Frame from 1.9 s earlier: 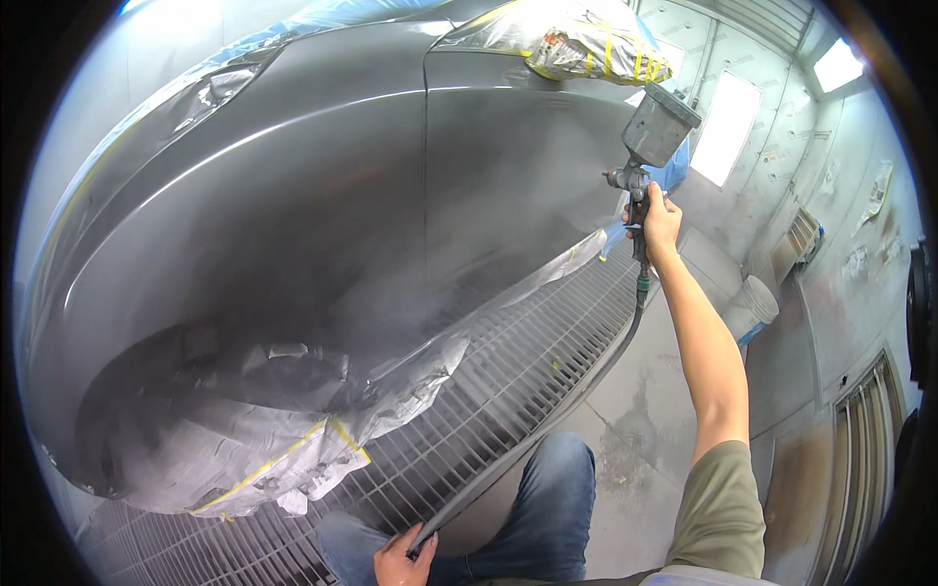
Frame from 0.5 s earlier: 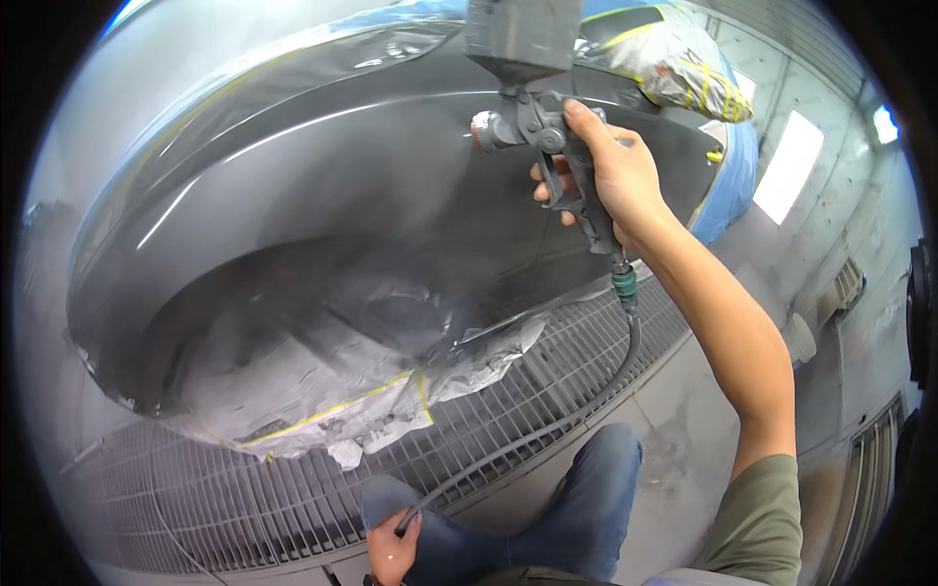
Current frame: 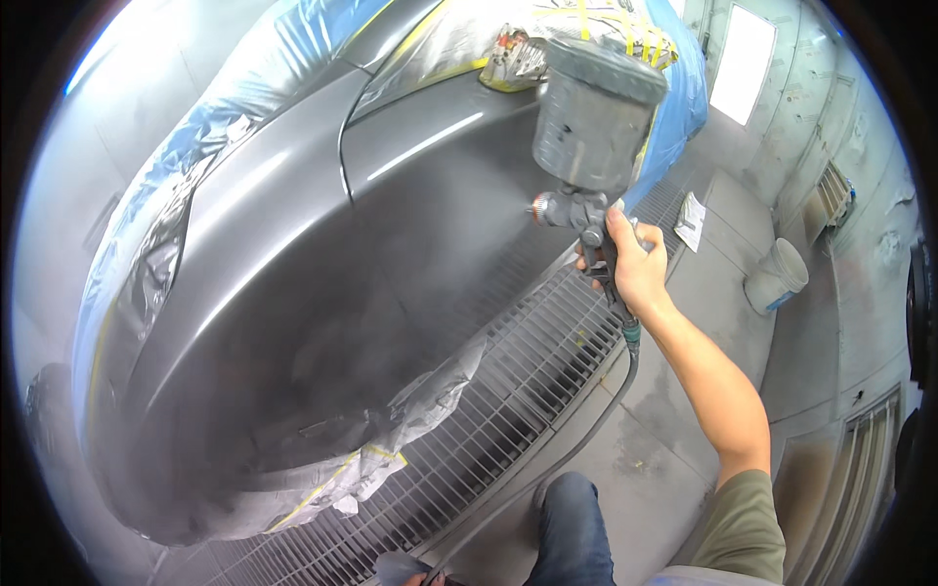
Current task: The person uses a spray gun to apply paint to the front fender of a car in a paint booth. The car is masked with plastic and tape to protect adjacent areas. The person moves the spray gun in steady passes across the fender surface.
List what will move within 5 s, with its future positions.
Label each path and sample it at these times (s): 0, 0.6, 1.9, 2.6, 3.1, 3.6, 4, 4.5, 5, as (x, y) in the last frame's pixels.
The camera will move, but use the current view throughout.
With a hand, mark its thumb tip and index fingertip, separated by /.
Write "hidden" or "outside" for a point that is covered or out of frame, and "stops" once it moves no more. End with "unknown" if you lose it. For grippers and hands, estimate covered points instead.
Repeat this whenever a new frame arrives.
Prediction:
gray spray gun with paint cup: (589, 190) (623, 161) (509, 235) (632, 130) (280, 270) (178, 299) (462, 101) (588, 61) (328, 110)
gray air hose: (564, 460) (526, 489) (509, 538) (549, 466) (438, 570) (437, 533) (538, 483) (590, 431) (494, 529)
left hand: (442, 577)/(431, 572) outside outside outside outside outside (378, 562)/(374, 578) (389, 538)/(378, 556) (329, 573)/outside
right hand: (608, 206)/(588, 237) (626, 198)/(609, 219) (540, 262)/(530, 264) (635, 158)/(635, 167) (264, 330)/(303, 327) (178, 313)/(203, 319) (490, 95)/(493, 138) (603, 71)/(612, 93) (320, 115)/(362, 136)

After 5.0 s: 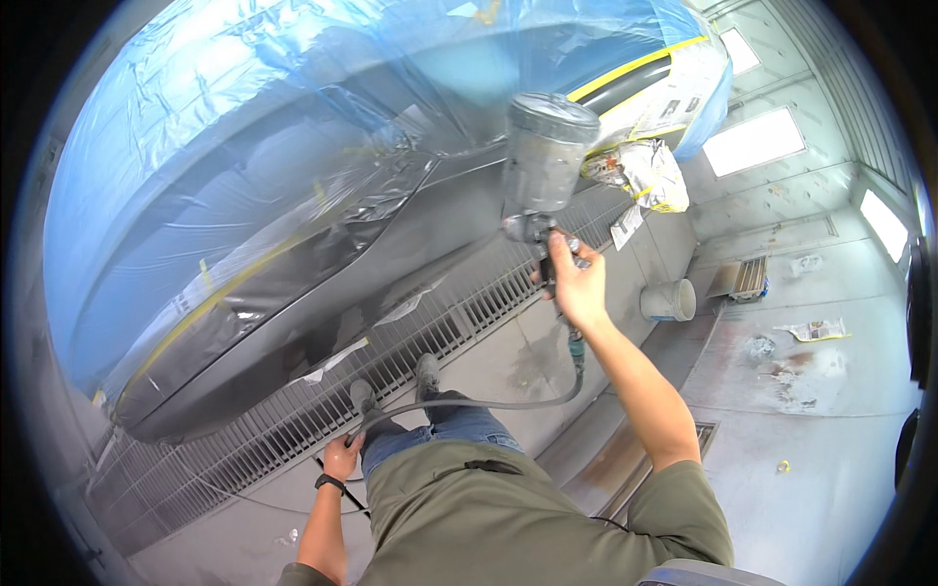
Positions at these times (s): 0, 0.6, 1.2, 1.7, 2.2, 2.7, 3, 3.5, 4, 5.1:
gray spray gun with paint cup: (538, 208) (268, 288) (613, 174) (645, 157) (478, 194) (544, 170) (639, 164) (481, 114) (551, 90) (697, 101)
gray air hose: (476, 403) (383, 406) (528, 362) (528, 362) (451, 409) (483, 374) (516, 369) (540, 392) (537, 371) (558, 336)
left hand: (364, 435)/(353, 447) (344, 446)/(341, 462) (416, 403)/(405, 415) (393, 415)/(383, 428) (335, 440)/(329, 452) (346, 420)/(340, 435) (370, 413)/(364, 426) (375, 425)/(363, 435) (375, 422)/(368, 434) (382, 417)/(380, 436)
right hand: (549, 237)/(544, 232) (315, 312)/(312, 302) (625, 191)/(611, 206) (642, 178)/(637, 191) (494, 223)/(488, 222) (561, 189)/(542, 196) (648, 182)/(633, 195) (504, 124)/(511, 150) (573, 101)/(566, 130) (710, 107)/(683, 114)

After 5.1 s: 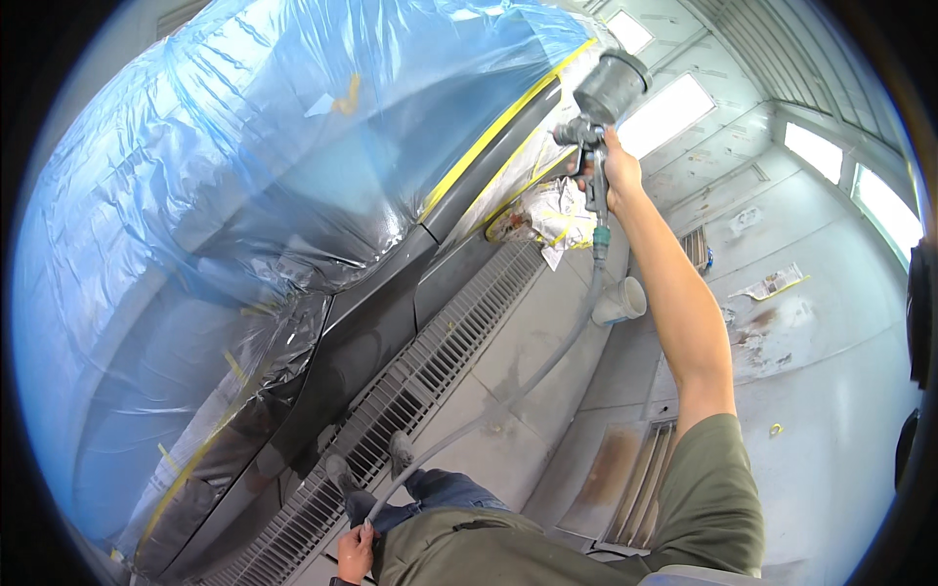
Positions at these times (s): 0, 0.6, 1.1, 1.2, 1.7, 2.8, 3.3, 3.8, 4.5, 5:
gray spray gun with paint cup: (595, 125) (533, 99) (574, 165) (585, 178) (456, 126) (586, 141) (511, 198) (519, 177) (540, 159) (515, 184)
gray air hose: (509, 403) (508, 415) (491, 434) (493, 438) (477, 441) (544, 375) (586, 359) (610, 277) (622, 232) (591, 234)
left hand: (367, 524)/(371, 538) (356, 531)/(362, 546) (339, 549)/(347, 563) (337, 549)/(344, 563) (336, 546)/(342, 562) (416, 498)/(407, 514) (486, 469)/(483, 458) (555, 397)/(547, 391) (617, 347)/(608, 345) (616, 354)/(608, 355)
right hand: (610, 128)/(582, 143) (545, 96)/(533, 130) (588, 168)/(561, 187) (596, 184)/(574, 202) (482, 131)/(466, 165) (592, 164)/(590, 169) (557, 195)/(543, 193) (549, 166)/(532, 166) (562, 148)/(548, 148) (535, 162)/(520, 170)

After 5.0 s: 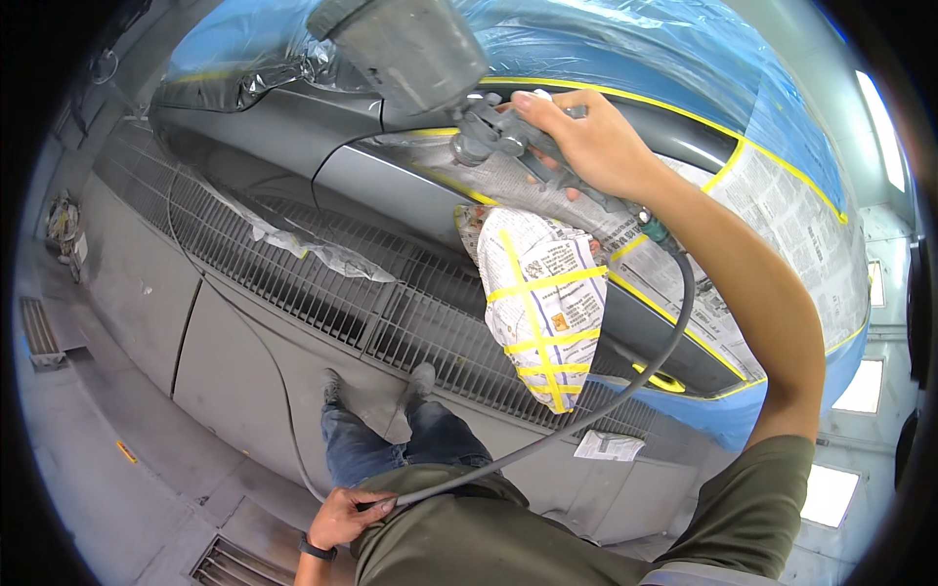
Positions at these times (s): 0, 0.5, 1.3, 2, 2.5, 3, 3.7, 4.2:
gray spray gun with paint cup: (472, 114) (672, 255) (689, 374) (625, 241) (688, 313) (759, 393) (713, 374) (605, 297)
gray air hose: (586, 420) (581, 486) (459, 487) (448, 462) (487, 470) (540, 485) (484, 474) (410, 461)
left hand: (392, 506)/(393, 496) (381, 486)/(384, 478) (325, 502)/(323, 522) (371, 531)/(374, 551) (362, 493)/(354, 513) (411, 477)/(394, 493) (333, 457)/(319, 473) (291, 479)/(282, 493)
right hand: (515, 105)/(535, 148) (709, 292)/(693, 293) (698, 406)/(674, 385) (631, 275)/(598, 274) (696, 341)/(669, 344) (760, 410)/(739, 410) (714, 396)/(691, 390) (617, 326)/(594, 314)

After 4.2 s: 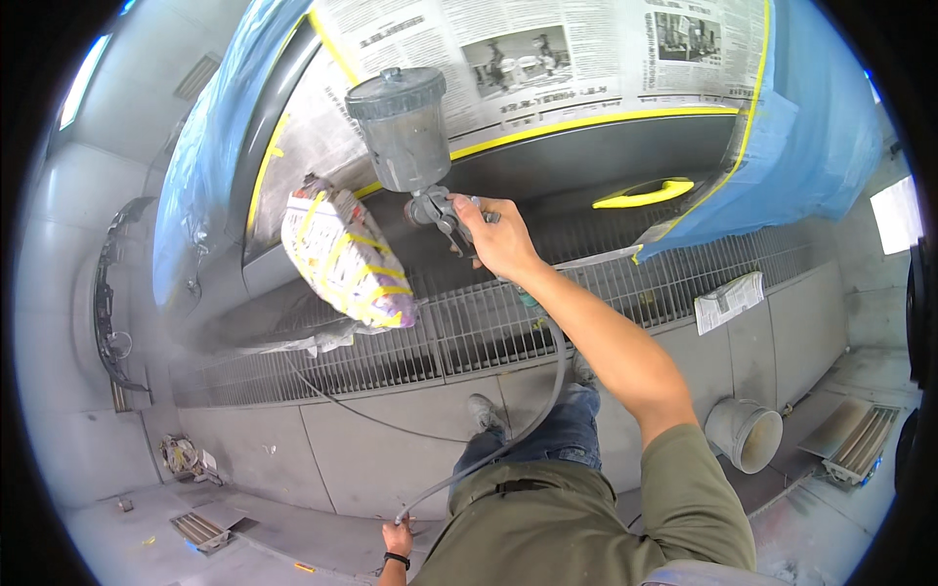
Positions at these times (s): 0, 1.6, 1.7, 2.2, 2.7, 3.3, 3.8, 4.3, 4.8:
gray spray gun with paint cup: (425, 190) (438, 276) (444, 273) (683, 202) (794, 199) (607, 267) (373, 322) (512, 278) (700, 226)
gray air hose: (510, 444) (429, 453) (437, 455) (560, 419) (631, 385) (567, 363) (489, 362) (508, 359) (576, 348)
left hand: (405, 512)/(405, 528) (357, 507)/(356, 520) (362, 512)/(361, 524) (434, 460)/(422, 466) (480, 434)/(465, 428) (439, 399)/(427, 398) (412, 403)/(403, 403) (412, 400)/(402, 399) (455, 389)/(442, 386)
right hand: (457, 200)/(448, 208) (468, 290)/(455, 276) (470, 290)/(456, 276) (701, 226)/(676, 215) (802, 220)/(780, 221) (629, 303)/(602, 268) (396, 338)/(393, 315) (531, 303)/(523, 271) (716, 251)/(693, 237)

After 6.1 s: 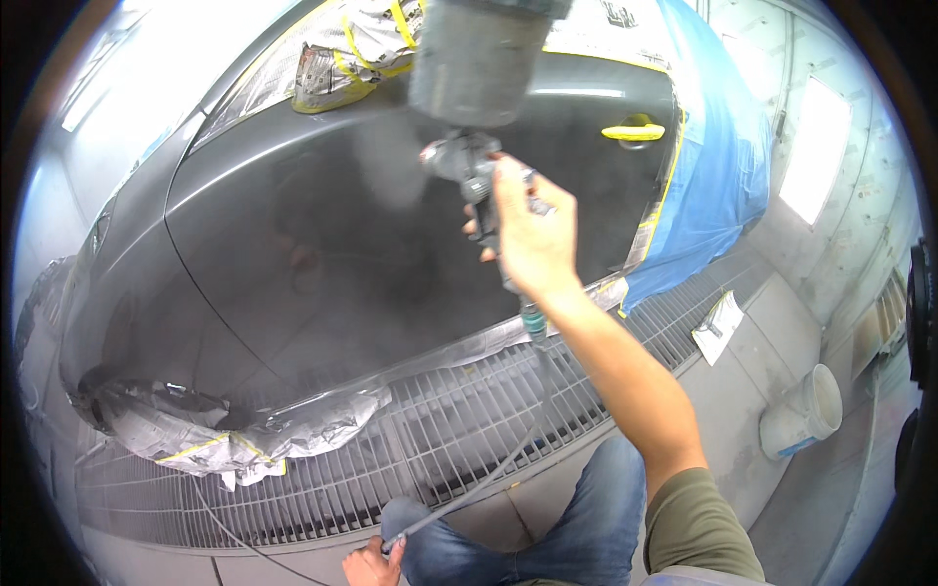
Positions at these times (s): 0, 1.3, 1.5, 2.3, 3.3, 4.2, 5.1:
gray spray gun with paint cup: (469, 139) (730, 146) (707, 144) (418, 214) (721, 173) (447, 232) (705, 203)
gray air hose: (506, 463) (632, 376) (618, 397) (503, 486) (622, 401) (500, 501) (628, 415)
left hand: (403, 543)/(382, 550) (499, 491)/(476, 491) (481, 501)/(455, 504) (422, 549)/(398, 552) (496, 500)/(472, 498) (427, 550)/(402, 557) (511, 513)/(484, 518)
right hand: (501, 163)/(479, 163) (733, 153)/(721, 169) (712, 152)/(700, 169) (464, 225)/(445, 232) (727, 182)/(711, 195) (472, 258)/(462, 273) (713, 214)/(697, 227)

